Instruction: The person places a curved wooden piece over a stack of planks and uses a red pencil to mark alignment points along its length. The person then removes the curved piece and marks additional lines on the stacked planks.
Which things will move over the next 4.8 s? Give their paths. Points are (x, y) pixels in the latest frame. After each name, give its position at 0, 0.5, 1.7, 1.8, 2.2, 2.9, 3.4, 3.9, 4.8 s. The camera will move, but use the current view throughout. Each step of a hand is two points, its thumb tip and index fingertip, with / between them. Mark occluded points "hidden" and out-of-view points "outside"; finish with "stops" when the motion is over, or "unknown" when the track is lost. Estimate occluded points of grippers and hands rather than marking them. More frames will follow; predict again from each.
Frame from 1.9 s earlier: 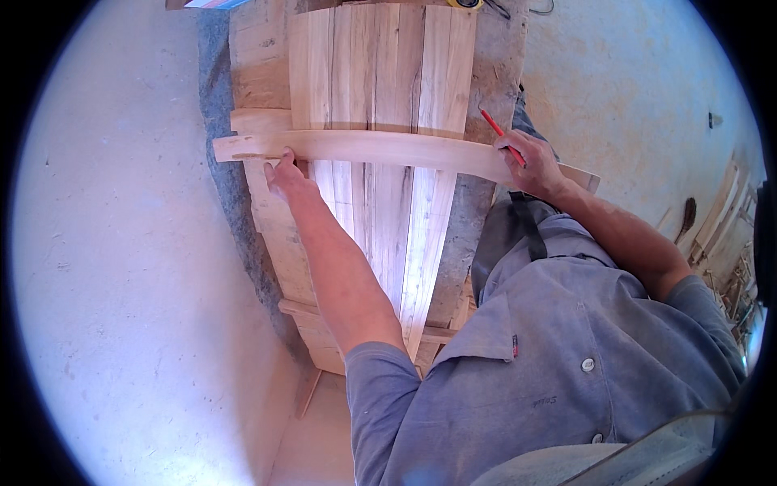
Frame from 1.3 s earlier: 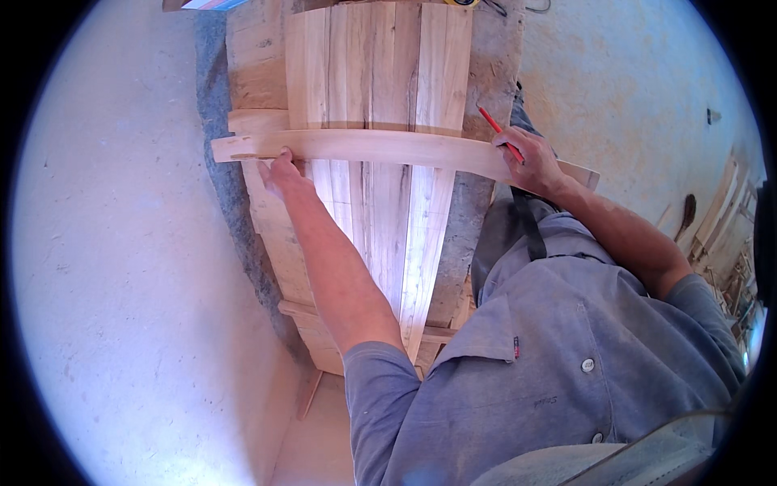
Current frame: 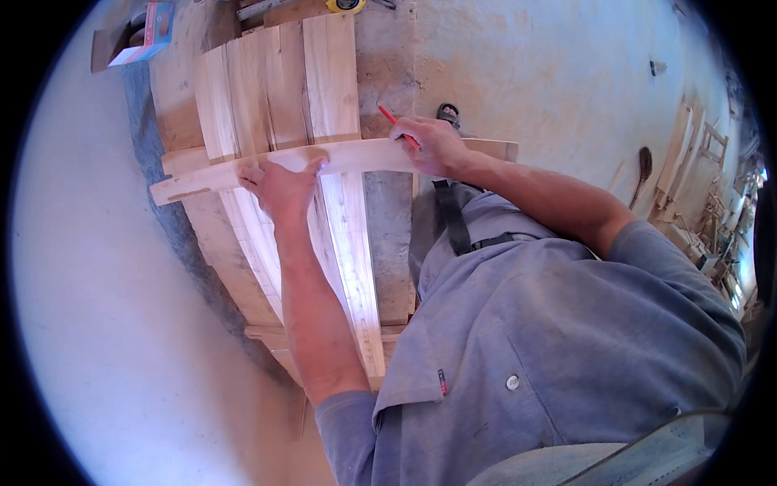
curved wooden strip: (334, 157) (337, 158) (318, 156) (314, 158) (313, 156) (332, 156) (331, 143) (332, 139) (314, 141)
red pencil: (398, 126) (422, 122) (267, 142) (251, 146) (258, 146) (418, 123) (412, 108) stops
left hand: (321, 163)/(258, 165) (320, 163)/(263, 170) (329, 160)/(267, 158) (330, 159)/(263, 151) (328, 158)/(264, 157) (323, 159)/(261, 162) (296, 149)/(246, 155) (286, 146)/(235, 153) unknown
right hand: (403, 143)/(398, 137) (429, 136)/(420, 127) (278, 143)/(270, 140) (262, 148)/(252, 145) (265, 148)/(275, 140) (423, 140)/(420, 134) (417, 125)/(412, 120) stops

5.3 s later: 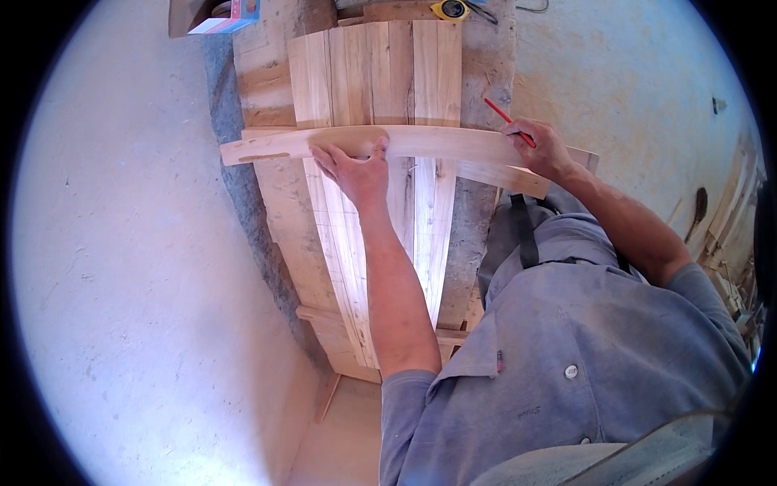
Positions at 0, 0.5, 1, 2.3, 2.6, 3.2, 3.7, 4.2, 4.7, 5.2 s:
curved wooden strip: (407, 141) (408, 139) (406, 140) (426, 141) (426, 142) (424, 140) (404, 138) (398, 139) (399, 138) (419, 139)
red pencil: (509, 122) (510, 121) (509, 123) (508, 119) (507, 119) (516, 117) (462, 123) (392, 120) (323, 120) (518, 125)
right hand: (514, 137)/(509, 132) (514, 138)/(509, 133) (514, 138)/(508, 132) (511, 139)/(507, 132) (512, 140)/(506, 133) (520, 138)/(515, 131) (452, 132)/(453, 124) (394, 125)/(394, 118) (337, 118)/(341, 120) (526, 131)/(523, 129)

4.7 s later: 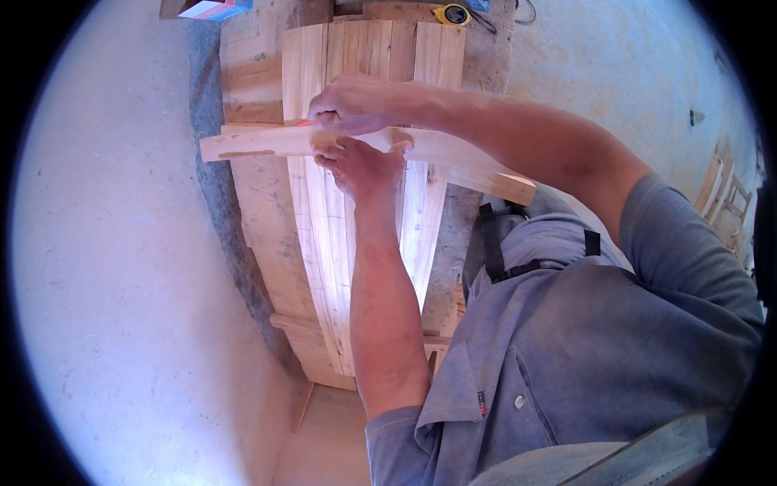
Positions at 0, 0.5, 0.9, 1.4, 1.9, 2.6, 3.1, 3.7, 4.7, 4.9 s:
curved wooden strip: (388, 142) (409, 144) (417, 146) (417, 142) (408, 76) (402, 76) (406, 74) (425, 75) (423, 76) (412, 73)
red pencil: (316, 119) (511, 134) (499, 129) (501, 128) (522, 78) (519, 69) stops
left hand: (403, 148)/(337, 142) (400, 149)/(331, 145) (395, 151)/(326, 144) (398, 146)/(332, 138) (387, 84)/(318, 77) unknown
right hand: (331, 118)/(333, 120) (520, 140)/(516, 139) (501, 150)/(498, 145) (503, 145)/(498, 138) (522, 96)/(516, 87) (523, 84)/(517, 77) stops

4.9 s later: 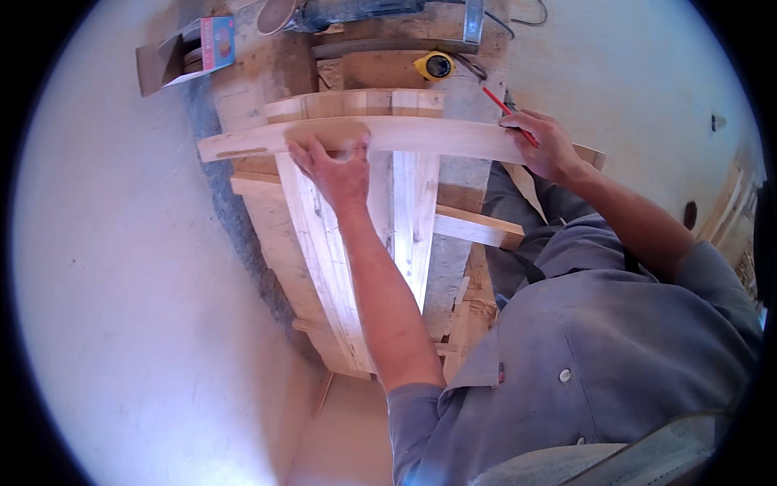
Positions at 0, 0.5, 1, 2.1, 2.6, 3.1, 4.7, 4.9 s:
curved wooden strip: (397, 134) (394, 133) (395, 133) (413, 133) (416, 134) (416, 134) (393, 133) (393, 131)
red pencil: (510, 115) (509, 117) (509, 116) (510, 112) (499, 103) (502, 111) (339, 108) (323, 104)
right hand: (513, 134)/(504, 124) (514, 133)/(505, 125) (513, 133)/(505, 126) (513, 131)/(503, 120) (509, 118)/(500, 112) (514, 125)/(505, 116) (356, 118)/(338, 110) (337, 110)/(324, 105)

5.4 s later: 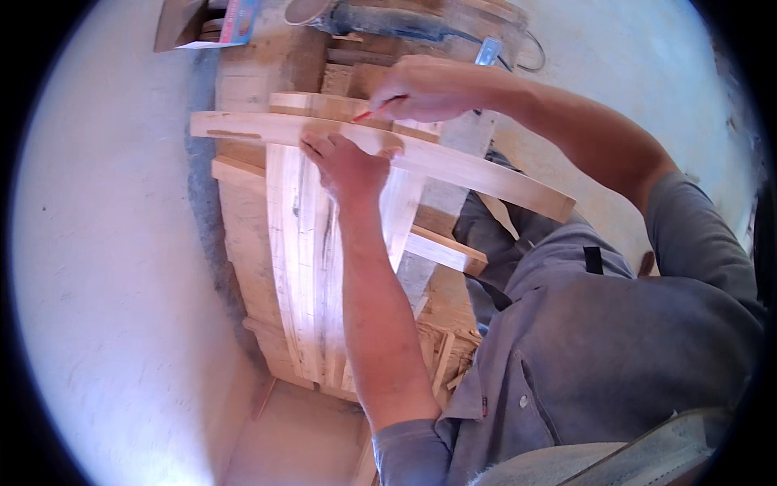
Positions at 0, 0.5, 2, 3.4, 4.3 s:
curved wooden strip: (386, 147) (404, 153) (397, 137) stops
red pencil: (378, 108) (501, 143) (509, 141) (473, 115) (457, 121)
right hand: (384, 111)/(380, 110) (512, 169)/(501, 158) (513, 160)/(505, 151) (478, 133)/(466, 119) (482, 125)/(460, 120)

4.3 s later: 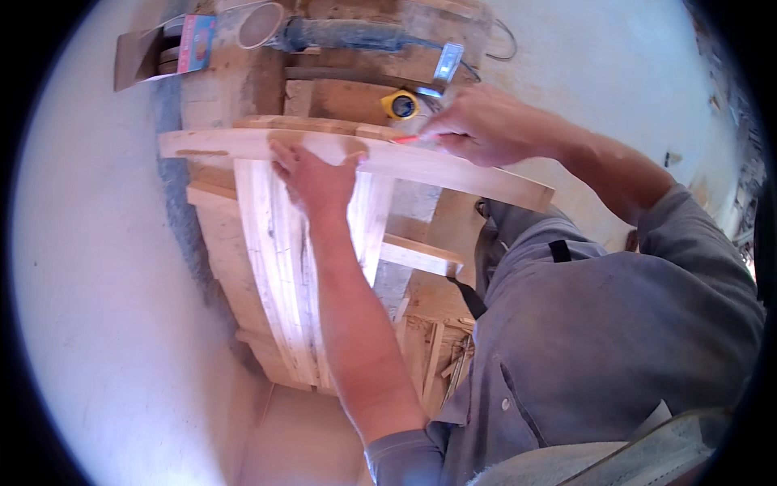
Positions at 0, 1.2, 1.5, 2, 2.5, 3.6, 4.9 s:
curved wooden strip: (362, 154) (459, 345) (461, 359) (483, 357) (526, 372) (632, 287) (497, 327)
red pencil: (419, 137) (512, 316) (517, 323) (569, 302) (585, 321) (626, 291) hidden
left hand: (357, 156)/(288, 146) (498, 289)/(485, 279) (512, 347)/(501, 350) (533, 381)/(522, 386) (549, 338)/(532, 343) (631, 247)/(621, 245) (571, 296)/(569, 291)
right hand: (444, 140)/(423, 135) (523, 326)/(518, 321) (524, 332)/(518, 319) (576, 308)/(570, 295) (600, 318)/(590, 313) (640, 285)/(630, 280) (493, 328)/(488, 322)

